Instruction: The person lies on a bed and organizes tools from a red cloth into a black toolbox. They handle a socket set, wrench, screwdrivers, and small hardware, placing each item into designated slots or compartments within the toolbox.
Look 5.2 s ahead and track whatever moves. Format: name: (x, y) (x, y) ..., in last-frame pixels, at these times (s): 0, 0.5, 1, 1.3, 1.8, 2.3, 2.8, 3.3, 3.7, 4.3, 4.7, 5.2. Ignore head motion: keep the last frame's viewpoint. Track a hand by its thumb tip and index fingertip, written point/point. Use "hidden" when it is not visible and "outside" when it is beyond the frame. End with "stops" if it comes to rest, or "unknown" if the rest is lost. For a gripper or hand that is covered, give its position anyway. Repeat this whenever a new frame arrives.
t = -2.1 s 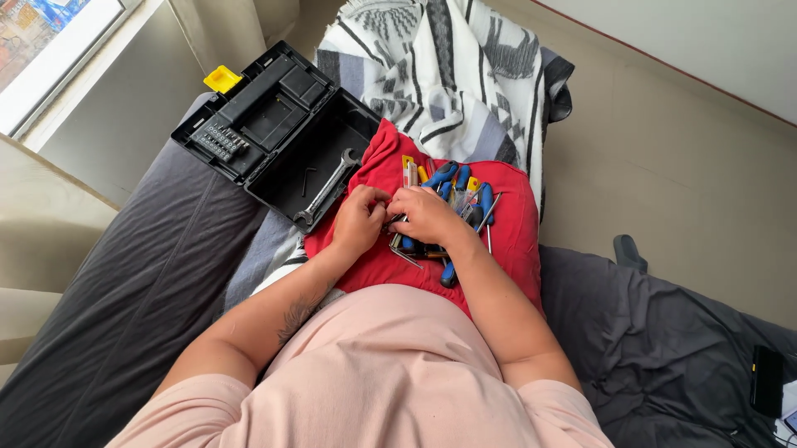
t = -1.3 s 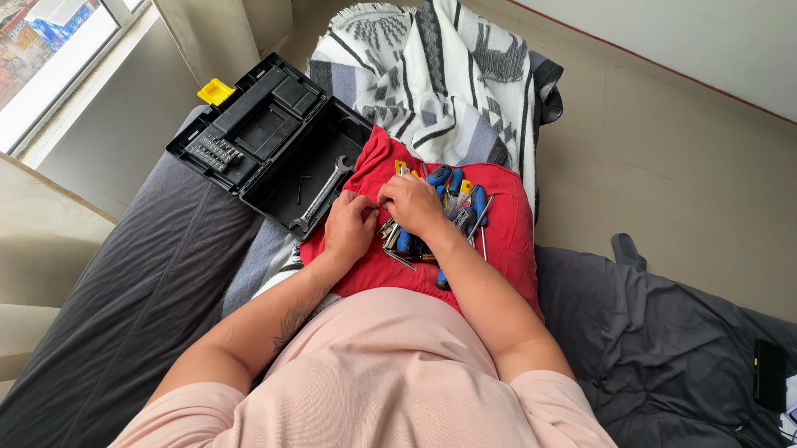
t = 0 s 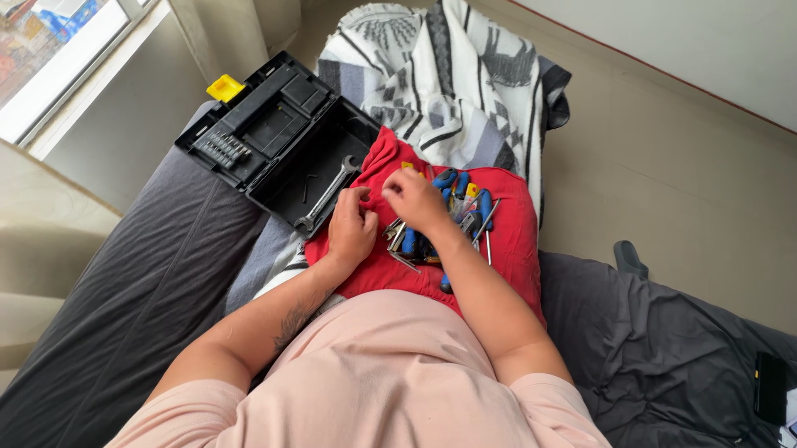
thin small metal pin: hidden (354, 183) (332, 178) (330, 178) (328, 178) hidden hidden hidden hidden hidden hidden hidden
left hand: (371, 215)/(370, 194) (355, 206)/(353, 203) (325, 193)/(319, 190) (323, 195)/(317, 193) (322, 194)/(314, 193) (334, 201)/(325, 188) (391, 228)/(386, 221) (389, 228)/(386, 221) (391, 229)/(384, 220) (386, 217)/(381, 215) (385, 220)/(385, 205) (388, 224)/(386, 220)
right hand: (387, 196)/(386, 191) (362, 187)/(359, 170) (342, 167)/(339, 158) (340, 166)/(334, 155) (341, 167)/(333, 156) (356, 173)/(346, 166) (406, 216)/(398, 217) (404, 221)/(398, 219) (402, 211)/(399, 212) (392, 217)/(387, 210) (387, 215)/(385, 210) (377, 224)/(379, 224)

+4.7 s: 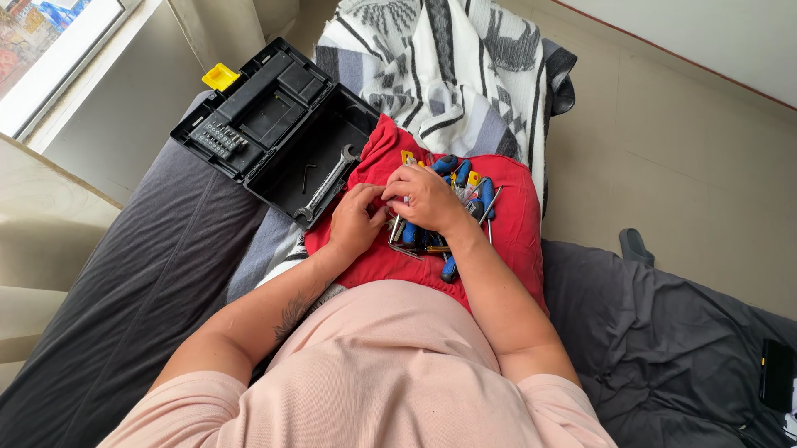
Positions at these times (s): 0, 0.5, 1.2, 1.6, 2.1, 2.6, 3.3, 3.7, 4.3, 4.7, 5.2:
small screwdriver bit: (382, 203) hidden hidden hidden hidden hidden hidden hidden (326, 128) (349, 142) hidden
black strip of screwdriver bits: (227, 133) (227, 133) (227, 133) (227, 133) (227, 133) (227, 133) (238, 142) (233, 132) (311, 131) (340, 143) (352, 141)
left hand: (385, 210)/(385, 194) (388, 214)/(386, 210) (383, 210)/(384, 209) (382, 215)/(382, 213) (382, 213)/(383, 210) (383, 209)/(381, 199) (261, 152)/(232, 124) (262, 150)/(225, 113) (331, 147)/(298, 113) (354, 160)/(328, 125) (351, 153)/(334, 120)
right hand: (387, 205)/(385, 200) (377, 214)/(379, 214) (372, 215)/(371, 213) (371, 221)/(374, 217) (359, 229)/(357, 229) (382, 194)/(383, 187) (319, 176)/(318, 168) (290, 153)/(286, 146) (332, 122)/(334, 121) (354, 142)/(356, 138) (365, 139)/(365, 139)

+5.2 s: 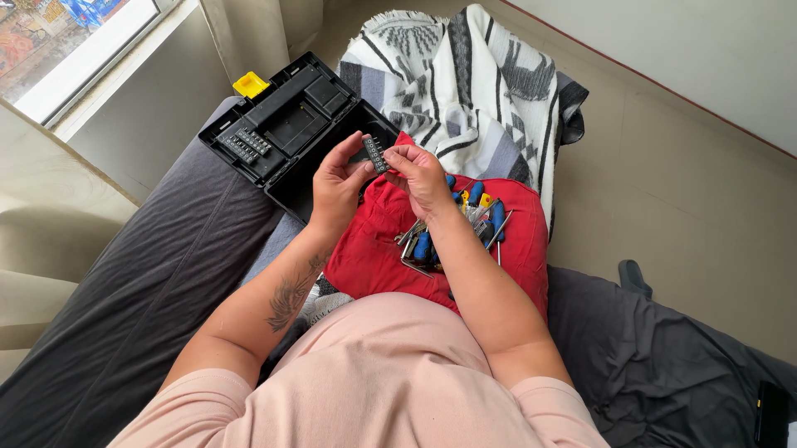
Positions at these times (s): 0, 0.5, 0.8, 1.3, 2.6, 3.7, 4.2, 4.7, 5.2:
black strip of screwdriver bits: (375, 154) (374, 159) (373, 161) (371, 161) (256, 142) stops
left hand: (371, 165)/(358, 133) (371, 170)/(368, 157) (370, 172)/(366, 162) (368, 173)/(364, 162) (272, 154)/(240, 124) (415, 209)/(415, 197) (407, 209)/(416, 203) (399, 206)/(415, 203) (399, 205)/(415, 202)
right hand: (386, 153)/(386, 153) (385, 155)/(384, 156) (382, 160)/(382, 160) (379, 159)/(378, 158) (316, 167)/(314, 156) (441, 201)/(433, 193) (440, 216)/(433, 214) (414, 245)/(416, 241) (418, 258)/(417, 247)

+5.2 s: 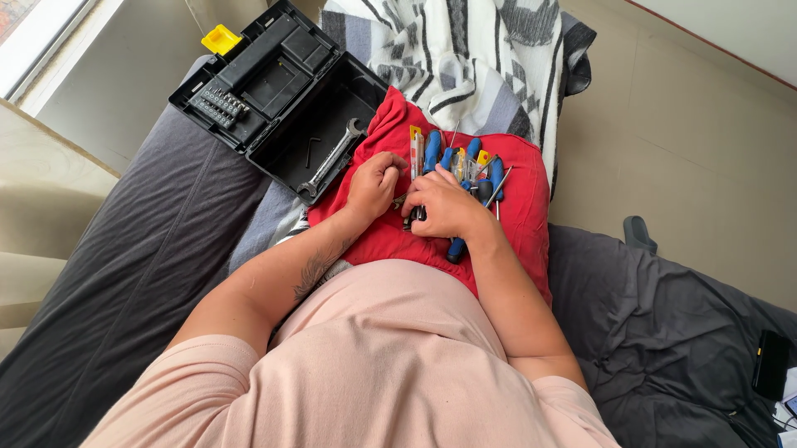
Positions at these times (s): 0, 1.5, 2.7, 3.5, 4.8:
silver L-shaped hex key: (407, 221) (390, 158) (346, 117) (287, 144) (282, 154)
left hand: (390, 171)/(407, 168) (384, 168)/(391, 162) (336, 137)/(333, 107) (274, 156)/(283, 150) (353, 157)/(359, 159)
right hand: (412, 226)/(411, 214) (399, 162)/(402, 159) (379, 116)/(373, 101) (301, 143)/(295, 129) (404, 174)/(398, 170)

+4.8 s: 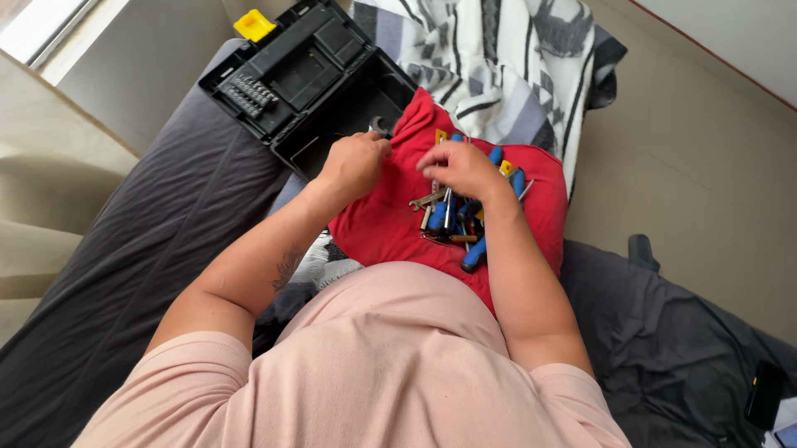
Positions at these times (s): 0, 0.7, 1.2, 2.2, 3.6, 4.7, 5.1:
small brass and silver tool: hidden (419, 198) (424, 185) (411, 178) (423, 161) (337, 139) (334, 154)
left hand: (377, 155)/(382, 157) (402, 182)/(420, 174) (417, 192)/(422, 177) (404, 185)/(405, 169) (405, 188)/(401, 184) (307, 128)/(316, 116) (317, 135)/(323, 131)
right hand: (428, 177)/(422, 173) (424, 189)/(429, 186) (431, 167)/(430, 152) (418, 186)/(415, 177) (428, 172)/(426, 157) (347, 147)/(344, 139) (338, 155)/(333, 149)

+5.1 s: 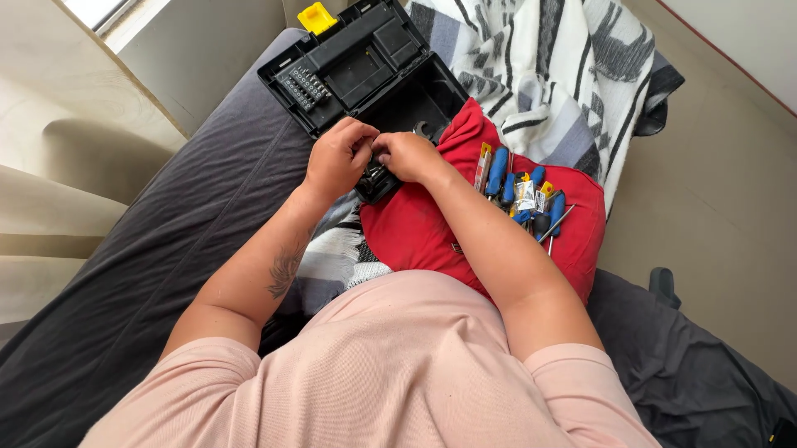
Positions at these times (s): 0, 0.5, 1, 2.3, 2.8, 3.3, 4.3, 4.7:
small metal wrench: (452, 239) (452, 239) (469, 206) (471, 187) (479, 180) (463, 185) (402, 131) (390, 145)
left hand: (367, 140)/(374, 137) (435, 180)/(439, 172) (441, 187)/(457, 182) (453, 210)/(450, 181) (462, 202)/(453, 177) (449, 207)/(445, 190) (381, 141)/(386, 125) (367, 152)/(375, 146)
right hand: (380, 159)/(375, 152) (462, 161)/(452, 152) (461, 209)/(462, 203) (456, 168)/(472, 155) (483, 144)/(487, 141) (458, 177)/(462, 173) (409, 117)/(409, 111) (399, 131)/(399, 126)

